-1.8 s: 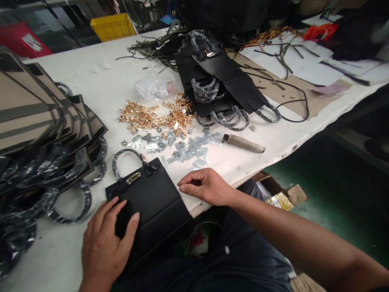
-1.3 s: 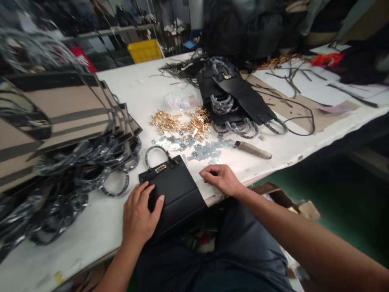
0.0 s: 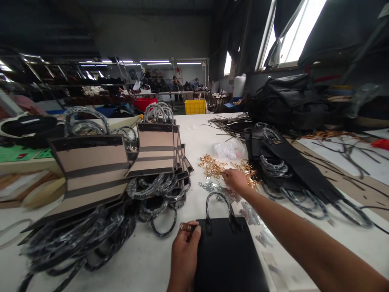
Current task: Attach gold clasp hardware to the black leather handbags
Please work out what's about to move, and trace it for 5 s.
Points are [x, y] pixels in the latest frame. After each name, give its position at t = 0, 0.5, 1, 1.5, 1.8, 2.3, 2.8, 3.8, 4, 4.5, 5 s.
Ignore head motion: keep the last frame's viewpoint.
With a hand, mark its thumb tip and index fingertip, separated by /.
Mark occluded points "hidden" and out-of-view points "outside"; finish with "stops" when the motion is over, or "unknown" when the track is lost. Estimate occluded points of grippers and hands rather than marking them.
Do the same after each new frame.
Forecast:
black leather handbag panel with handle: [226, 255] outside outside outside outside outside outside outside outside outside [234, 266]
gold pronged strap loop: [223, 174] [228, 241] [219, 252] [215, 254] [213, 254] [216, 249] [218, 243] hidden hidden hidden [210, 241]
left hand: [200, 226]/[198, 224] [206, 236]/[206, 231] [204, 242]/[205, 233] [200, 244]/[205, 236] [199, 245]/[205, 237] [199, 245]/[206, 238] [209, 243]/[202, 227] [211, 249]/[208, 236] [211, 251]/[208, 236] [210, 250]/[206, 235] [204, 235]/[198, 223]
right hand: [224, 174]/[224, 176] [233, 234]/[228, 236] [220, 253]/[221, 240] [217, 251]/[212, 241] [214, 251]/[210, 240] [213, 246]/[207, 239] [219, 248]/[217, 239] [217, 257]/[215, 255] [216, 256]/[214, 257] [216, 254]/[217, 254] [224, 192]/[222, 195]

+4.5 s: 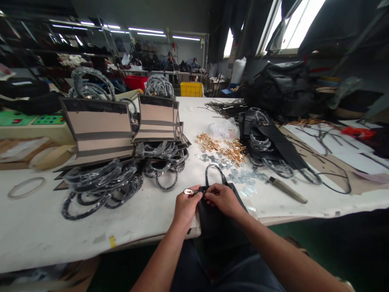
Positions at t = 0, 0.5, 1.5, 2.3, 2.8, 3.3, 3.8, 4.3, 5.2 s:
black leather handbag panel with handle: [219, 219] [220, 203] [223, 216] [234, 211] [240, 171] [240, 175] [230, 202] [227, 209] [231, 212]
gold pronged strap loop: hidden hidden [223, 190] [230, 185] [230, 185] [229, 184] [229, 184] [234, 179] [237, 181]
left hand: [202, 193]/[200, 186] [198, 185]/[193, 181] [202, 180]/[197, 175] [226, 189]/[232, 187] unknown
right hand: [206, 195]/[207, 195] [215, 156]/[214, 159] [225, 193]/[225, 192] [232, 186]/[232, 193] [229, 180]/[228, 182] [229, 183]/[230, 184] [232, 186]/[231, 188] [236, 178]/[235, 181] [239, 183]/[236, 184]

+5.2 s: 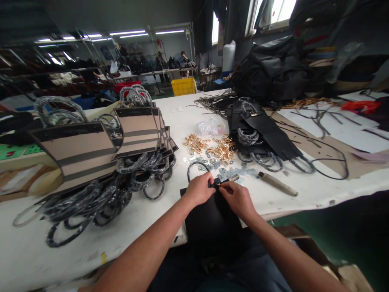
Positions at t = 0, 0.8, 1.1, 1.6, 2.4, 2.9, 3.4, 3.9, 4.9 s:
black leather handbag panel with handle: [211, 221] [214, 224] [216, 224] [211, 220] [210, 206] [202, 203] [202, 215] [207, 227] [207, 227]
gold pronged strap loop: [219, 186] hidden hidden hidden [212, 189] [207, 190] hidden hidden hidden
gold twist-lock clasp: hidden hidden hidden hidden hidden [196, 148] [189, 177] [197, 199] [203, 201]
left hand: [212, 190]/[212, 185] [217, 188]/[215, 189] [215, 189]/[219, 191] [212, 189]/[213, 192] [188, 195]/[191, 192] [179, 190]/[183, 188] [185, 194]/[179, 181] [197, 203]/[198, 195] [203, 204]/[204, 202]
right hand: [221, 188]/[219, 188] [228, 192]/[222, 189] [227, 191]/[221, 187] [219, 190]/[221, 186] [200, 149]/[201, 150] [196, 150]/[197, 151] [190, 173]/[193, 183] [203, 197]/[202, 206] [205, 204]/[206, 206]

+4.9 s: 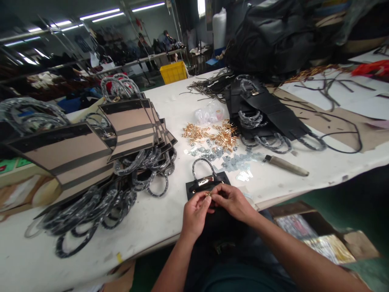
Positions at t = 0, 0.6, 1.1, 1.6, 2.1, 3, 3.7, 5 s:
black leather handbag panel with handle: [216, 217] [216, 217] [216, 217] [216, 217] [212, 214] [216, 205] stops
gold twist-lock clasp: [209, 194] [210, 194] [211, 196] [209, 195] [211, 197] [219, 181] [212, 181] [209, 181]
left hand: [210, 197]/[211, 194] [210, 197]/[211, 192] [212, 199]/[213, 193] [209, 199]/[209, 190] [199, 198]/[186, 182] [193, 181]/[200, 186] [192, 182]/[209, 182] [191, 183]/[208, 181]
right hand: [212, 196]/[213, 198] [215, 195]/[215, 197] [213, 192]/[214, 199] [213, 198]/[209, 193] [212, 200]/[213, 200] [219, 184]/[215, 181] [214, 182]/[214, 181] [210, 184]/[208, 182]

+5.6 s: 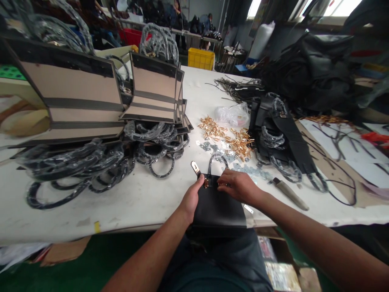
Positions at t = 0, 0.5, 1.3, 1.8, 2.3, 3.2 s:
right hand: [220, 188]/[220, 188] [221, 187]/[221, 188] [225, 188]/[221, 187] [222, 188]/[222, 190] [220, 187]/[220, 190] [225, 197]/[217, 191]

